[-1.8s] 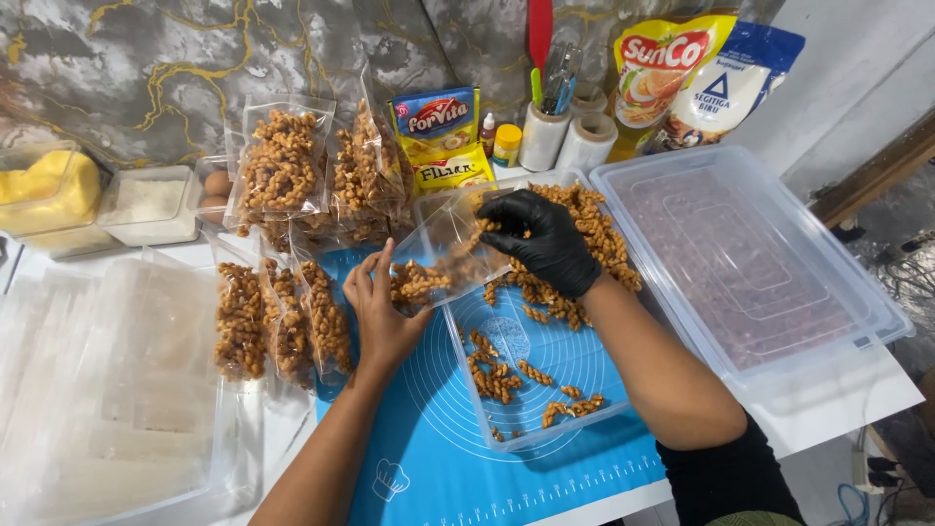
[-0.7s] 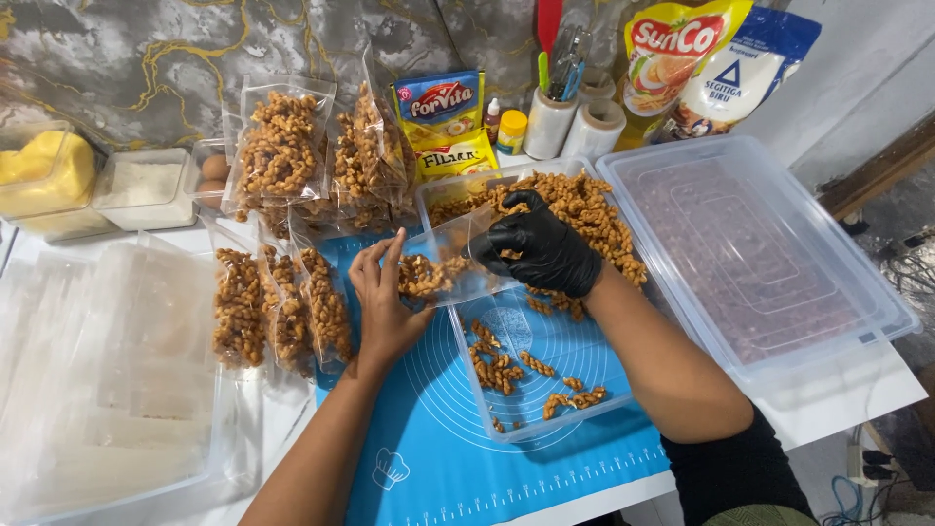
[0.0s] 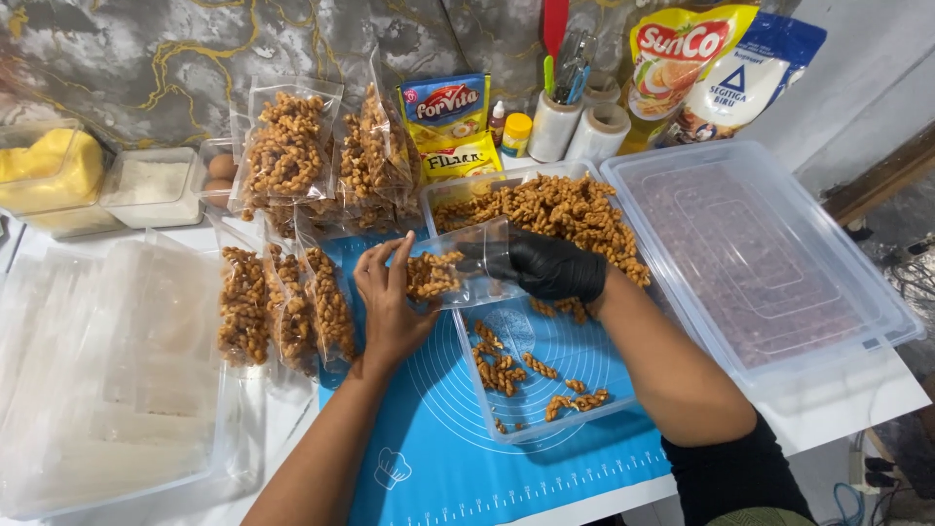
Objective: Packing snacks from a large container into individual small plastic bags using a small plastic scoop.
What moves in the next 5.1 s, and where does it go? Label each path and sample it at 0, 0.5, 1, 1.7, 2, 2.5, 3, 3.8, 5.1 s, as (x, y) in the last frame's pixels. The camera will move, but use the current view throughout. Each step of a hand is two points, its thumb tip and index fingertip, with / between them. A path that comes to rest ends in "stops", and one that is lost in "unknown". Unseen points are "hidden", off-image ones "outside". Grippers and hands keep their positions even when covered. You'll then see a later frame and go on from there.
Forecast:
clear plastic bag partly filled with snacks: (450, 269) (447, 267) (450, 269) (438, 248) (425, 243) (424, 245) (441, 251) (447, 260) (453, 282)
left hand: (434, 298)/(412, 234) (434, 297)/(408, 234) (437, 296)/(410, 235) (434, 286)/(379, 231) (441, 284)/(373, 232) (441, 286)/(380, 234) (441, 285)/(385, 231) (426, 291)/(388, 232) (438, 297)/(418, 240)
right hand: (477, 259)/(462, 251) (479, 260)/(472, 258) (477, 265)/(461, 265) (497, 209)/(481, 194) (496, 249)/(479, 238) (496, 300)/(487, 287) (504, 196)/(501, 175) (492, 241)/(486, 228) (476, 289)/(447, 276)

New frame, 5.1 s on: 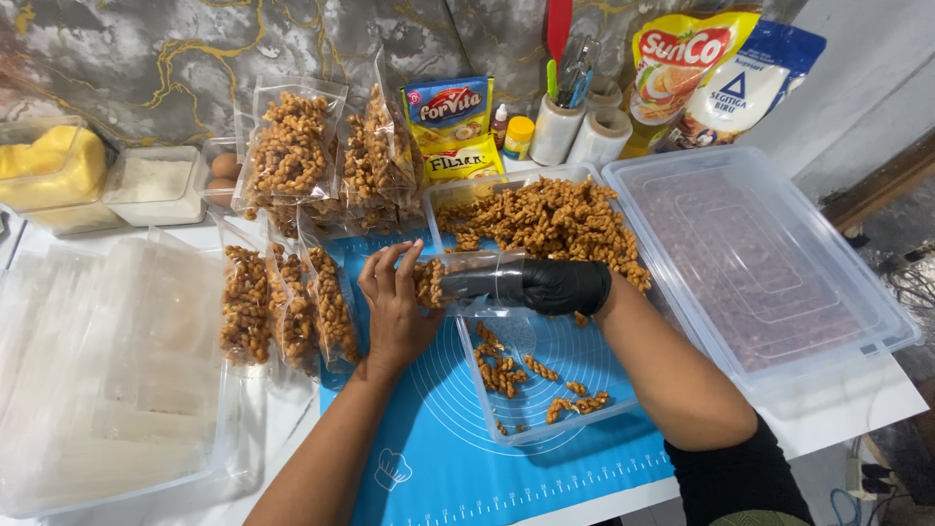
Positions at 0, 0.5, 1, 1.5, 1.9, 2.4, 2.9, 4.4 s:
clear plastic bag partly filled with snacks: (456, 283) (461, 289) (461, 288) (454, 276) (457, 280) (450, 268) (451, 271) (418, 244)
left hand: (440, 298)/(421, 241) (452, 298)/(439, 252) (449, 296)/(435, 250) (445, 298)/(412, 240) (441, 300)/(425, 248) (436, 295)/(405, 239) (441, 298)/(414, 243) (433, 281)/(372, 234)
right hand: (480, 290)/(451, 277) (504, 302)/(474, 284) (479, 290)/(442, 266) (485, 283)/(456, 254) (494, 278)/(468, 263) (493, 255)/(473, 237) (481, 269)/(463, 254) (489, 287)/(469, 251)

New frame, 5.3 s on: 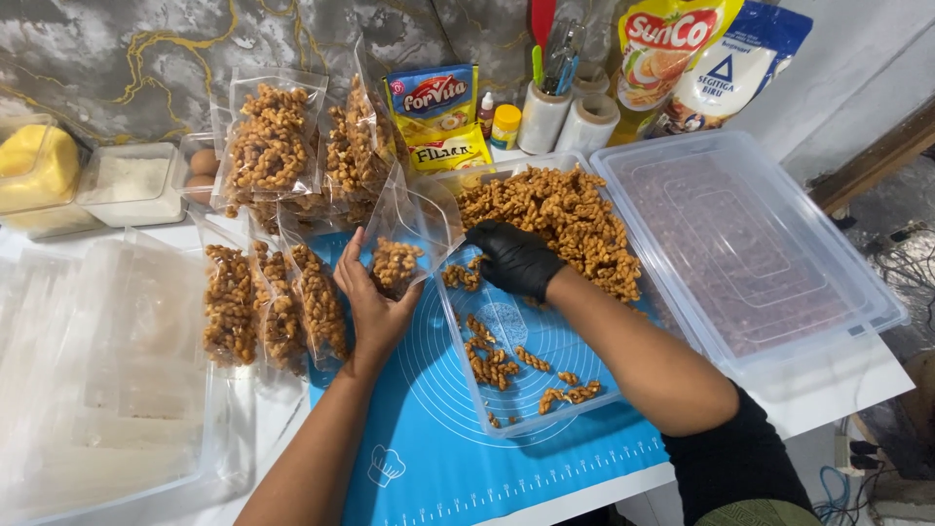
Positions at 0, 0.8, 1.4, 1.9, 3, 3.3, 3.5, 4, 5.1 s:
clear plastic bag partly filled with snacks: (408, 237) (439, 250) (441, 264) (444, 268) (444, 276) (446, 278) (444, 278) (440, 260) (409, 237)
left hand: (423, 276)/(358, 228) (431, 286)/(384, 227) (431, 292)/(401, 229) (429, 296)/(410, 227) (429, 295)/(413, 218) (426, 301)/(416, 220) (423, 298)/(414, 219) (434, 297)/(401, 221) (424, 282)/(364, 227)
right hand: (481, 265)/(462, 245) (480, 221)/(474, 212) (467, 265)/(459, 264) (481, 283)/(475, 287) (477, 295)/(456, 290) (476, 301)/(448, 288) (485, 297)/(460, 289) (462, 244)/(450, 240) (448, 303)/(438, 280)

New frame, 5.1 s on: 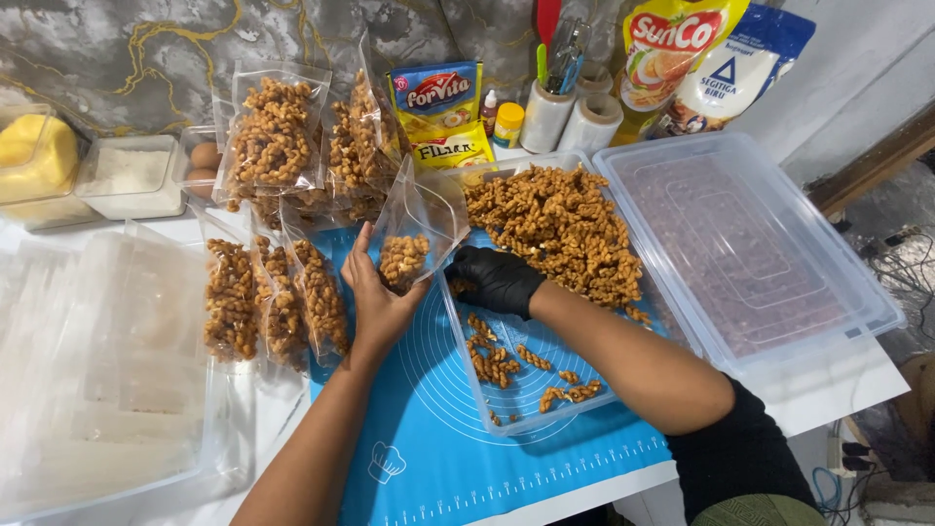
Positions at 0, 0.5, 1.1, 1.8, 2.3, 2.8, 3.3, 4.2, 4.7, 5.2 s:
clear plastic bag partly filled with snacks: (413, 234) (430, 240) (439, 244) (399, 219) (381, 227) (377, 224) (420, 234) (438, 249) (448, 257) (408, 228)
left hand: (428, 279)/(368, 223) (425, 280)/(371, 219) (431, 289)/(387, 217) (431, 265)/(391, 228) (443, 278)/(380, 233) (428, 273)/(378, 234) (443, 278)/(389, 236) (427, 282)/(391, 226) (423, 287)/(400, 228) (424, 274)/(370, 226)
right hand: (450, 300)/(440, 277) (467, 267)/(475, 250) (490, 204)/(489, 172) (521, 170)/(507, 151) (484, 236)/(468, 220) (476, 318)/(458, 297) (482, 315)/(468, 299) (482, 248)/(482, 241) (478, 270)/(475, 265) (488, 221)/(476, 208)

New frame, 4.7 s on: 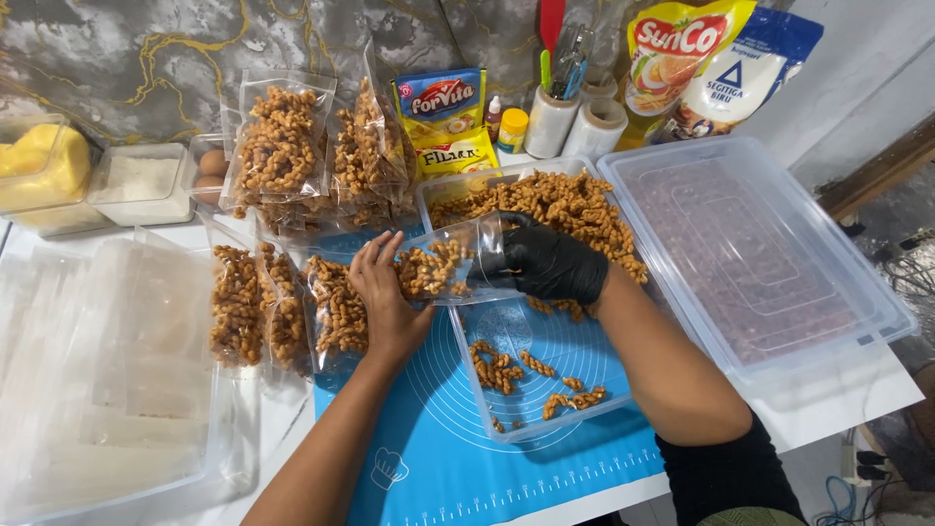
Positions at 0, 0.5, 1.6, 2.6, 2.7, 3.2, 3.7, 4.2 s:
clear plastic bag partly filled with snacks: (450, 263) (411, 234) (412, 235) (443, 251) (446, 254) (453, 260) (444, 252) (412, 236)
left hand: (426, 293)/(402, 234) (427, 280)/(373, 232) (430, 277)/(374, 234) (429, 290)/(394, 230) (430, 288)/(396, 228) (433, 289)/(400, 229) (433, 286)/(396, 229) (426, 281)/(373, 229)
right hand: (479, 277)/(476, 271) (490, 227)/(478, 214) (458, 325)/(454, 294) (481, 232)/(470, 228) (472, 248)/(469, 240) (457, 264)/(473, 259) (478, 241)/(472, 230) (479, 268)/(460, 255)

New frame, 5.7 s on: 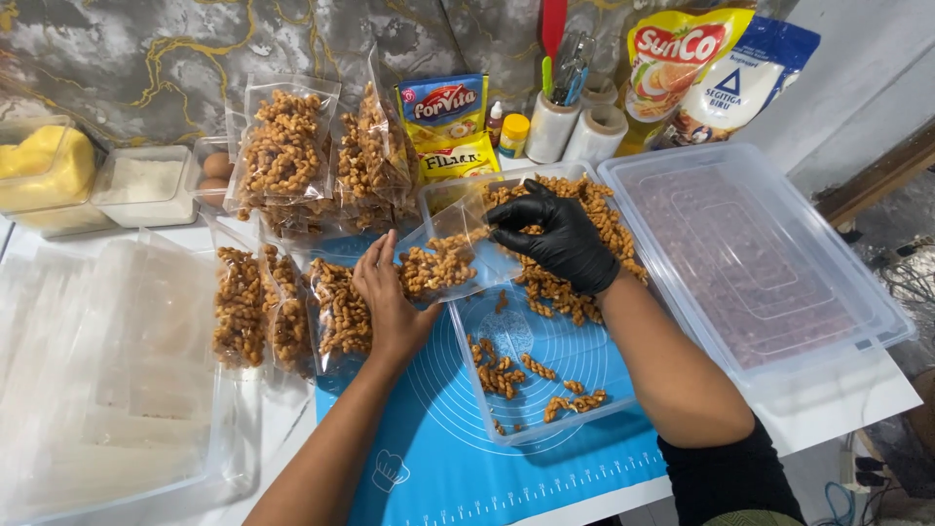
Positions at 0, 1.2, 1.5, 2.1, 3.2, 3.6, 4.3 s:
clear plastic bag partly filled with snacks: (450, 257) (454, 261) (454, 261) (452, 259) (420, 236) (423, 238) (430, 239)
left hand: (439, 293)/(392, 232) (434, 294)/(403, 234) (434, 292)/(403, 233) (435, 291)/(400, 233) (430, 282)/(370, 233) (431, 283)/(373, 234) (432, 288)/(377, 235)
right hand: (492, 232)/(489, 217) (478, 246)/(492, 255) (471, 261)/(480, 253) (470, 253)/(481, 251) (499, 406)/(463, 314) (491, 344)/(458, 297) (492, 259)/(475, 236)

